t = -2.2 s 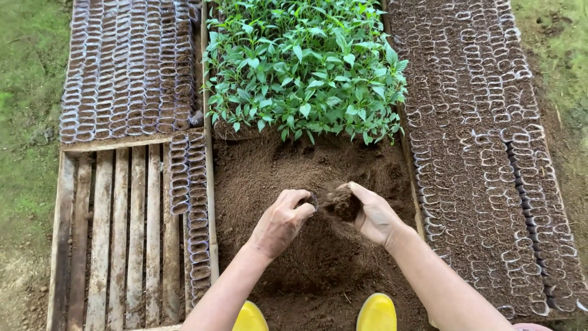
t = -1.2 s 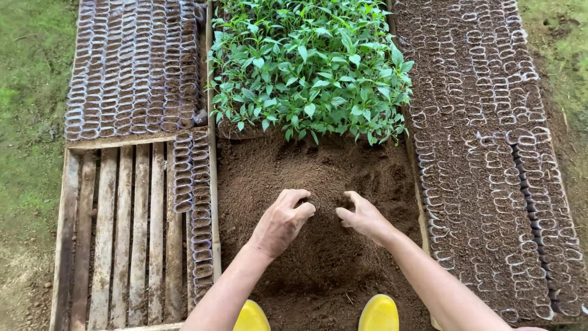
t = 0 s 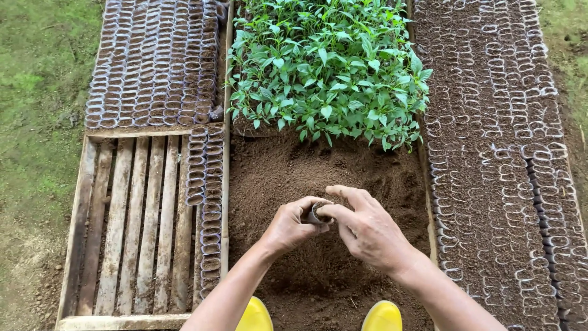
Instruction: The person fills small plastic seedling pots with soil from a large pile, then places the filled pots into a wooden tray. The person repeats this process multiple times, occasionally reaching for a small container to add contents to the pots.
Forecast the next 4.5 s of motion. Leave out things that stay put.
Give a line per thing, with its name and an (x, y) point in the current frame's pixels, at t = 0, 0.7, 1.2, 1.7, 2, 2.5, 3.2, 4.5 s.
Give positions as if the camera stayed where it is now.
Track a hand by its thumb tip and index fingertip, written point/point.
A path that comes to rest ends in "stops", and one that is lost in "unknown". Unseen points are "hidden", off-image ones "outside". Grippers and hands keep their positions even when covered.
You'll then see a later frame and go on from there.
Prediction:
small plastic seedling bag filled with soil: (318, 214) (317, 238) (318, 235) (320, 232) (315, 242) (317, 235) (320, 231) (317, 224)
left hand: (331, 228)/(330, 203) (329, 253)/(334, 228) (328, 252)/(334, 229) (324, 251)/(333, 211) (308, 227)/(328, 228) (310, 229)/(325, 219) (327, 249)/(330, 230) (327, 237)/(328, 216)
right hand: (341, 220)/(320, 209) (345, 246)/(322, 241) (336, 244)/(324, 230) (332, 237)/(325, 229) (331, 246)/(320, 241) (344, 234)/(321, 228) (342, 236)/(317, 229) (347, 212)/(334, 205)

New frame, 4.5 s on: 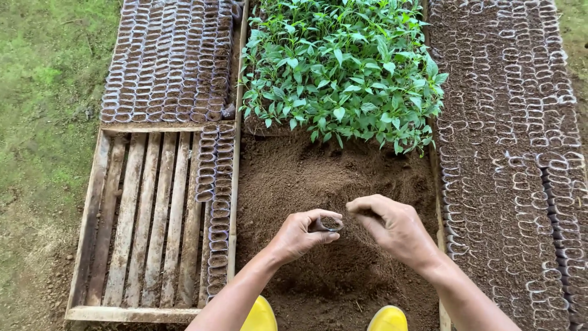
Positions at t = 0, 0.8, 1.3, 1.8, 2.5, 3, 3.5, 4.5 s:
small plastic seedling bag filled with soil: (328, 224) (328, 237) (326, 235) (326, 239) (330, 239) (330, 268) (320, 228) (327, 230)
left hand: (339, 237)/(340, 217) (337, 253)/(346, 232) (334, 253)/(341, 237) (337, 257)/(347, 239) (322, 238)/(340, 228) (318, 271)/(339, 262) (324, 243)/(331, 220) (337, 245)/(341, 222)
right hand: (360, 214)/(348, 206) (365, 242)/(329, 232) (380, 226)/(356, 228) (364, 256)/(323, 237) (344, 249)/(340, 244) (349, 262)/(338, 265) (374, 212)/(365, 198) (381, 196)/(362, 200)

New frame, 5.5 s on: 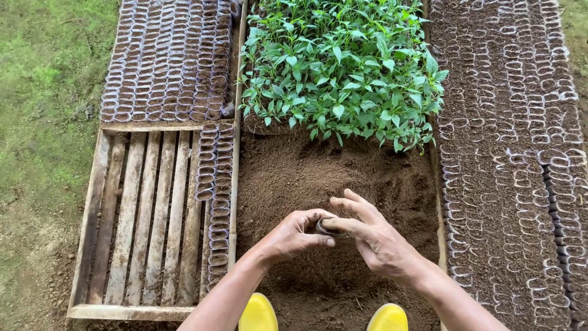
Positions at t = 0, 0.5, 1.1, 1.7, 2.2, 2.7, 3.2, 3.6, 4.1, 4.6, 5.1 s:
small plastic seedling bag filled with soil: (326, 227) (321, 237) (322, 233) (326, 248) (328, 236) (331, 246) (332, 249) (331, 246) (320, 226) (323, 224) (327, 228)
left hand: (335, 245)/(340, 226) (333, 248)/(342, 235) (339, 250)/(340, 239) (318, 245)/(345, 226) (324, 242)/(340, 218) (325, 253)/(333, 239) (325, 255)/(334, 243) (324, 252)/(337, 238) (327, 240)/(329, 217) (330, 238)/(334, 216) (330, 243)/(337, 222)
right hand: (363, 236)/(325, 223) (365, 256)/(320, 231) (333, 241)/(333, 235) (341, 251)/(335, 246) (339, 250)/(337, 241) (358, 242)/(331, 234) (369, 234)/(338, 210) (368, 235)/(342, 204) (342, 217)/(335, 195) (363, 217)/(355, 211) (359, 222)/(334, 215)

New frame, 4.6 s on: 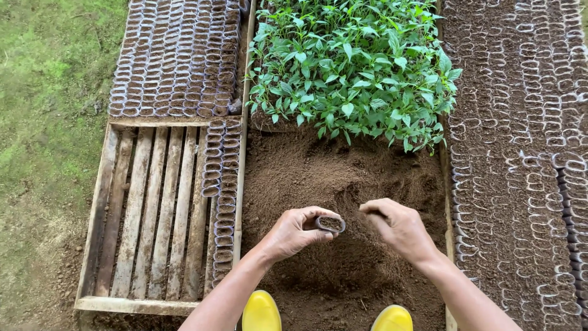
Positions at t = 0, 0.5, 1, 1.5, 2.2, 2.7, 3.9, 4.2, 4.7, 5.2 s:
small plastic seedling bag filled with soil: (329, 224) (333, 228) (333, 235) (328, 236) (328, 235) (331, 258) (330, 240) (327, 244) (234, 211) (193, 207)
left hand: (337, 238)/(340, 216) (336, 243)/(343, 222) (333, 251)/(342, 229) (336, 252)/(345, 234) (333, 245)/(344, 222) (325, 250)/(349, 238) (331, 254)/(339, 233) (336, 255)/(344, 245) (248, 220)/(250, 203) (202, 211)/(193, 201)
right hand: (370, 217)/(361, 211) (367, 223)/(342, 215) (375, 241)/(338, 228) (368, 247)/(327, 229) (346, 248)/(338, 231) (347, 255)/(343, 252) (366, 253)/(334, 227) (368, 258)/(330, 234) (370, 259)/(357, 219) (381, 270)/(366, 237)

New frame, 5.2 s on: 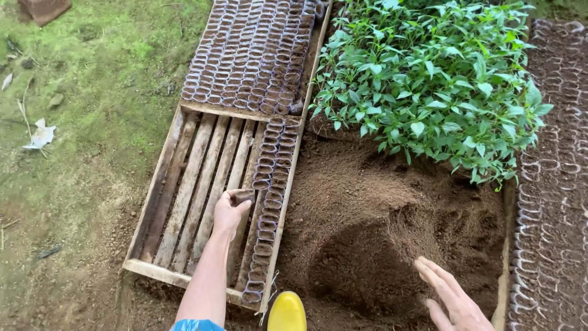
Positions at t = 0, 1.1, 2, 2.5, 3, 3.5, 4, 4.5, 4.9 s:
small plastic seedling bag filled with soil: (242, 197) (256, 195) (259, 195) (262, 194) (260, 193) (262, 198) stops
left hand: (249, 203)/(243, 192) (254, 203)/(253, 187) (250, 202)/(253, 174) (254, 197)/(253, 172) (257, 203)/(251, 170) (261, 204)/(247, 159) (313, 235)/(352, 179) (362, 323)/(403, 283) outside/(398, 315)
right hand: (428, 302)/(417, 263) (434, 304)/(420, 267) (436, 305)/(424, 269) (433, 298)/(421, 265) (436, 298)/(423, 263) (487, 311)/(485, 310) outside outside outside

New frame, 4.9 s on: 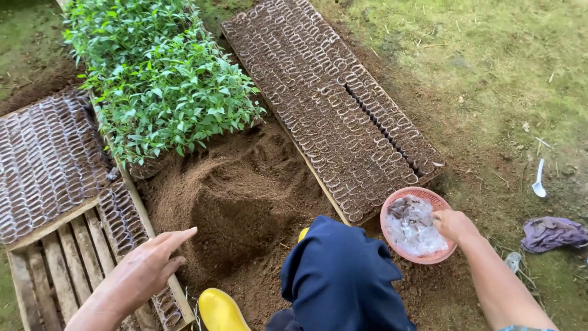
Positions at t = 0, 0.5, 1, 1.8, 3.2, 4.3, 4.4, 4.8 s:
empty clear plastic seedling bag: hidden (389, 162) (189, 190) (181, 190) (205, 213) (211, 217) (211, 215) (203, 189)
left hand: (184, 262)/(196, 226) (197, 237)/(200, 202) (193, 193)/(190, 189) (186, 192)/(178, 191) (201, 215)/(194, 213) (209, 217)/(208, 220) (209, 211)/(209, 215) (199, 192)/(197, 194)
right hand: (435, 223)/(425, 218) (397, 156)/(392, 140) (177, 186)/(151, 172) (186, 176)/(163, 161) (213, 206)/(208, 201) (216, 207)/(216, 209) (215, 203)/(213, 209) (226, 177)/(217, 166)

